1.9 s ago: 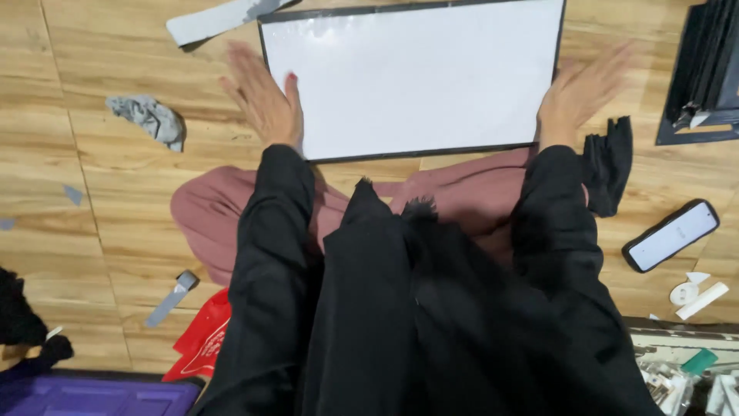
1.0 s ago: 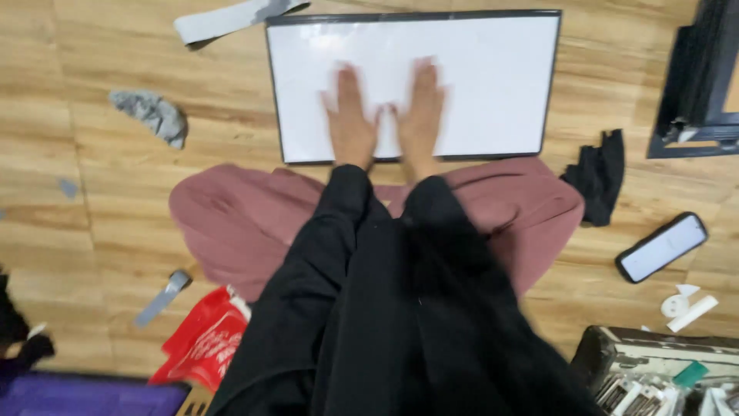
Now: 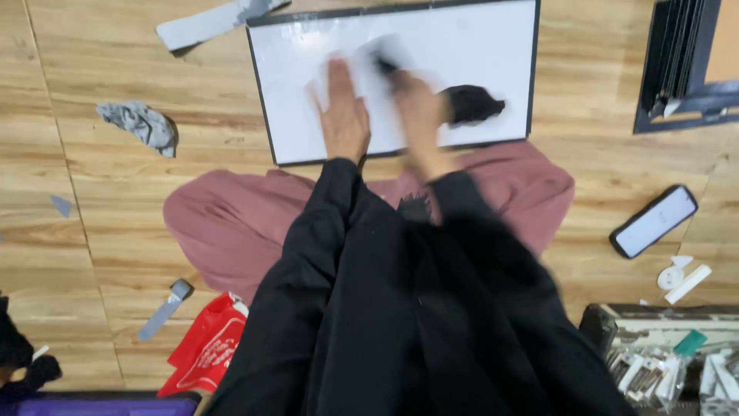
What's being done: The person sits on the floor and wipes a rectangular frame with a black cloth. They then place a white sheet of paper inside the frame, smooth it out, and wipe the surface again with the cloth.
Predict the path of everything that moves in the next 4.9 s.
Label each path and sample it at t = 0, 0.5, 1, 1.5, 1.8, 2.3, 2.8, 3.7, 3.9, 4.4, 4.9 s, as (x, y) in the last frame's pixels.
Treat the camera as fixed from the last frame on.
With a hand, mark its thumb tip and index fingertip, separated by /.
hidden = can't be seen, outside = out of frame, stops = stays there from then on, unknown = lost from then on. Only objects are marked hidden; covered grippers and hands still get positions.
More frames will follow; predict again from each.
black cloth: (450, 99) (464, 100) (454, 132) (427, 136) (407, 121) (322, 69) (266, 52) (292, 95) (263, 109) (225, 77) (171, 43)
left hand: (364, 97)/(352, 61) (353, 93)/(330, 59) (352, 96)/(328, 61) (359, 100)/(319, 63) (328, 100)/(306, 60) (363, 184)/(346, 148) (371, 190)/(347, 149) (357, 172)/(351, 152) (355, 170)/(352, 156) (355, 166)/(351, 156) (346, 155)/(346, 141)
right hand: (430, 94)/(437, 83) (425, 101)/(444, 72) (396, 154)/(431, 113) (360, 143)/(385, 99) (355, 144)/(364, 93) (310, 140)/(276, 110) (252, 85)/(227, 64) (276, 103)/(274, 104) (250, 135)/(244, 133) (264, 125)/(254, 93) (242, 71)/(243, 75)

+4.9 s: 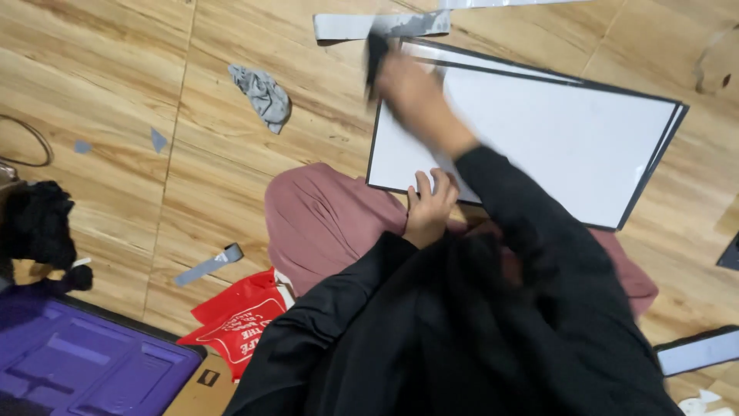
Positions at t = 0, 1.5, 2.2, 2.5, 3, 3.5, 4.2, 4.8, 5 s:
black cloth: (379, 60) (527, 84) (576, 123) (690, 170) (727, 139) (672, 118) (602, 92) (545, 142) (532, 138)
black-edged rectangular frame: (520, 141) (519, 122) (517, 125) (513, 130) (522, 123) stops
left hand: (443, 187)/(447, 174) (428, 189)/(456, 134) (458, 122)/(460, 119) (463, 122)/(464, 118) (526, 123)/(532, 103) (582, 171)/(615, 134) (455, 115)/(457, 76) stops
right hand: (385, 79)/(385, 83) (531, 123)/(529, 114) (583, 134)/(586, 128) (730, 156)/(732, 161) outside unknown

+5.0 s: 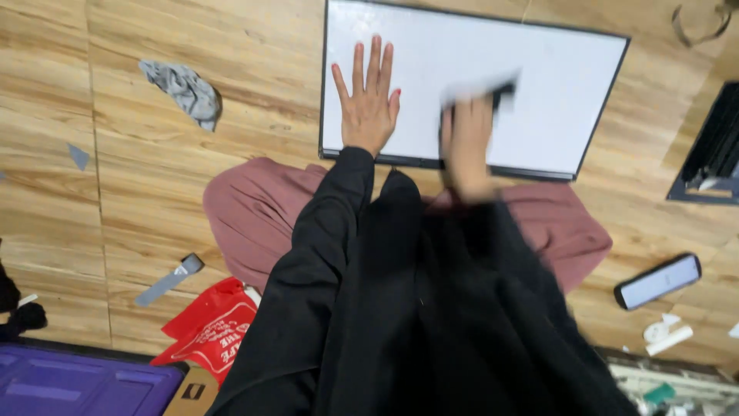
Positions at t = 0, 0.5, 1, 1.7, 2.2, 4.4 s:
black cloth: (479, 106) (456, 95) (541, 149) (623, 200) (607, 208) (607, 208)
black-edged rectangular frame: (469, 88) (469, 88) (469, 88) (465, 89) (467, 87) (589, 40)
left hand: (399, 88)/(392, 46) (398, 89)/(390, 45) (383, 77)/(392, 41) (357, 99)/(333, 42) (369, 88)/(316, 50) outside
right hand: (452, 108)/(454, 104) (429, 102)/(431, 98) (368, 152)/(365, 141) (633, 183)/(663, 200) (729, 140)/outside unknown

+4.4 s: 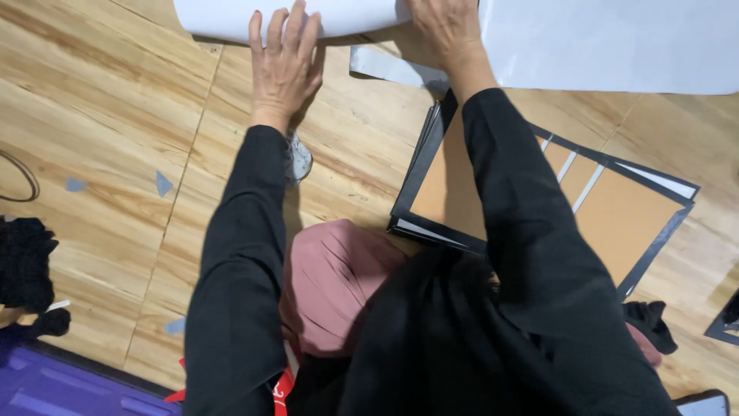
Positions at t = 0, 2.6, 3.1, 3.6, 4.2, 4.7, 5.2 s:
white paper sheet: (300, 14) hidden outside (671, 259) (531, 206) (544, 205) (540, 205)
left hand: (320, 46)/(314, 12) (497, 52)/(469, 4) (588, 204)/(559, 217) (488, 153)/(479, 144) (411, 129)/(404, 132) (423, 130)/(415, 139) (422, 129)/(413, 138)

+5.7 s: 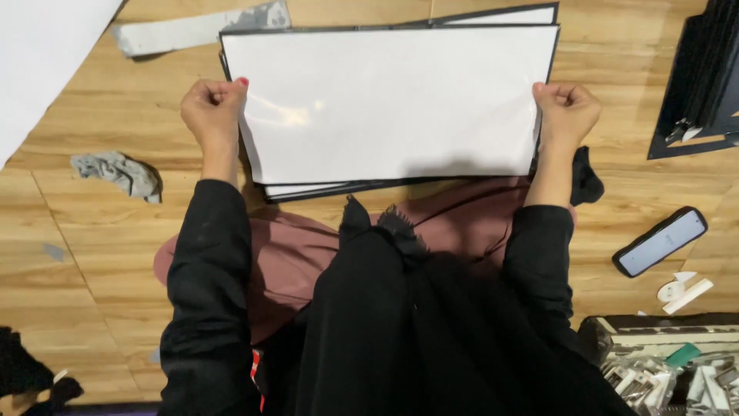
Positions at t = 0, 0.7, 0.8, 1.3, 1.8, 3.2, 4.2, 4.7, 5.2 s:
black cloth: (584, 178) (584, 178) (584, 178) (584, 178) (584, 178) (552, 145) (334, 105) (346, 73) (352, 132)
white paper sheet: (393, 106) (402, 126) (408, 124) (402, 123) (391, 112) stops
left hand: (242, 80)/(231, 93) (253, 90)/(240, 89) (260, 89)/(239, 78) (248, 99)/(249, 96) (374, 127)/(358, 76) (313, 120)/(287, 86) (296, 117)/(270, 81) (296, 119)/(267, 83) (294, 120)/(263, 86)
right hand: (537, 85)/(549, 92) (565, 93)/(569, 90) (563, 95)/(583, 80) (484, 104)/(533, 82) (380, 110)/(398, 71) (569, 136)/(606, 110) (332, 118)/(320, 91) (369, 64)/(375, 59) (373, 116)/(375, 94)

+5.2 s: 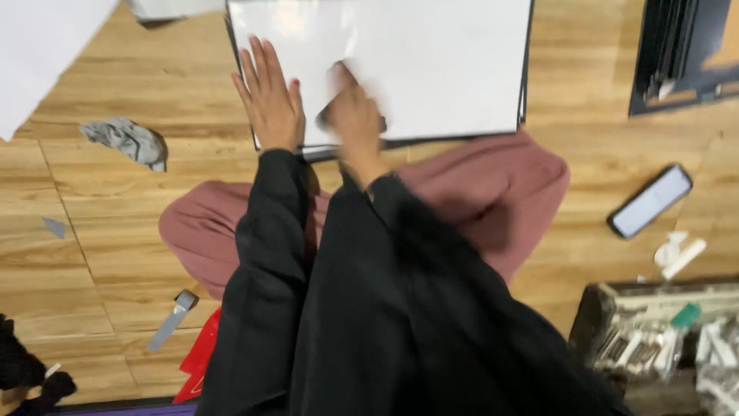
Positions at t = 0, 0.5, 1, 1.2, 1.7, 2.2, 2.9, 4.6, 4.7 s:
black cloth: (350, 102) (564, 95) (311, 76) (272, 147) (334, 25) (357, 53) (367, 119) (444, 54) hidden
left hand: (296, 84)/(266, 47) (275, 84)/(240, 51) (226, 77)/(234, 44) (223, 63)/(227, 38) (175, 59)/(204, 40) (233, 79)/(202, 67) (324, 86)/(306, 45) (330, 88)/(312, 49) (328, 88)/(313, 49)
right hand: (369, 93)/(370, 69) (584, 86)/(598, 87) (312, 80)/(321, 47) (250, 170)/(245, 163) (342, 22)/outside (372, 57)/(376, 32) (365, 127)/(363, 119) (445, 78)/(460, 104) unknown

